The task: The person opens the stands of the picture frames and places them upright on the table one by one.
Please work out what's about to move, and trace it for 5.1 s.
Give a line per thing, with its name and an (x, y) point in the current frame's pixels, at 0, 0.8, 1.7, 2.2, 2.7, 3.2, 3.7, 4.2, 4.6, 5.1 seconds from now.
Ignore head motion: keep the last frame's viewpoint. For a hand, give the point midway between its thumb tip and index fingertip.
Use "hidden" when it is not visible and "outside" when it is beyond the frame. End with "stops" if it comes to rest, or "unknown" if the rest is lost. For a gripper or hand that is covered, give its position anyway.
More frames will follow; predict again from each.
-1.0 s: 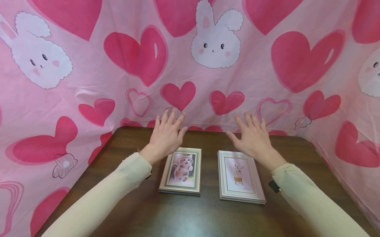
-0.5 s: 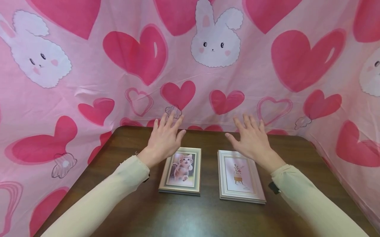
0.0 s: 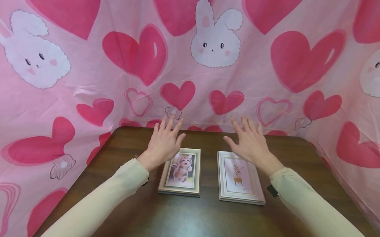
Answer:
left hand: (183, 127) (184, 133) (188, 140) (189, 144) (192, 148) (198, 153) (203, 157) (207, 158) (210, 158) (213, 159)

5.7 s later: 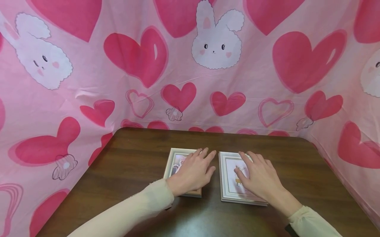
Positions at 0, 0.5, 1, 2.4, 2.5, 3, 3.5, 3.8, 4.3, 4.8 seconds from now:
left hand: (216, 161) (219, 161) (222, 163) (227, 173) (228, 173) (227, 177) stops

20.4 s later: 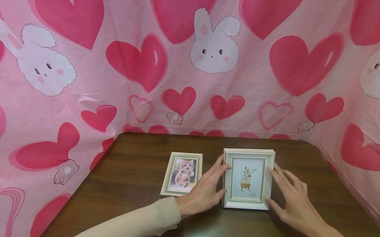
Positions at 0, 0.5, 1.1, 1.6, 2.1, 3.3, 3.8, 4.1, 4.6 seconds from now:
left hand: (230, 180) (231, 182) (230, 184) (230, 184) (231, 186) (234, 193) (235, 197) (236, 200) (237, 204)
right hand: (270, 186) (275, 180) (274, 176) stops

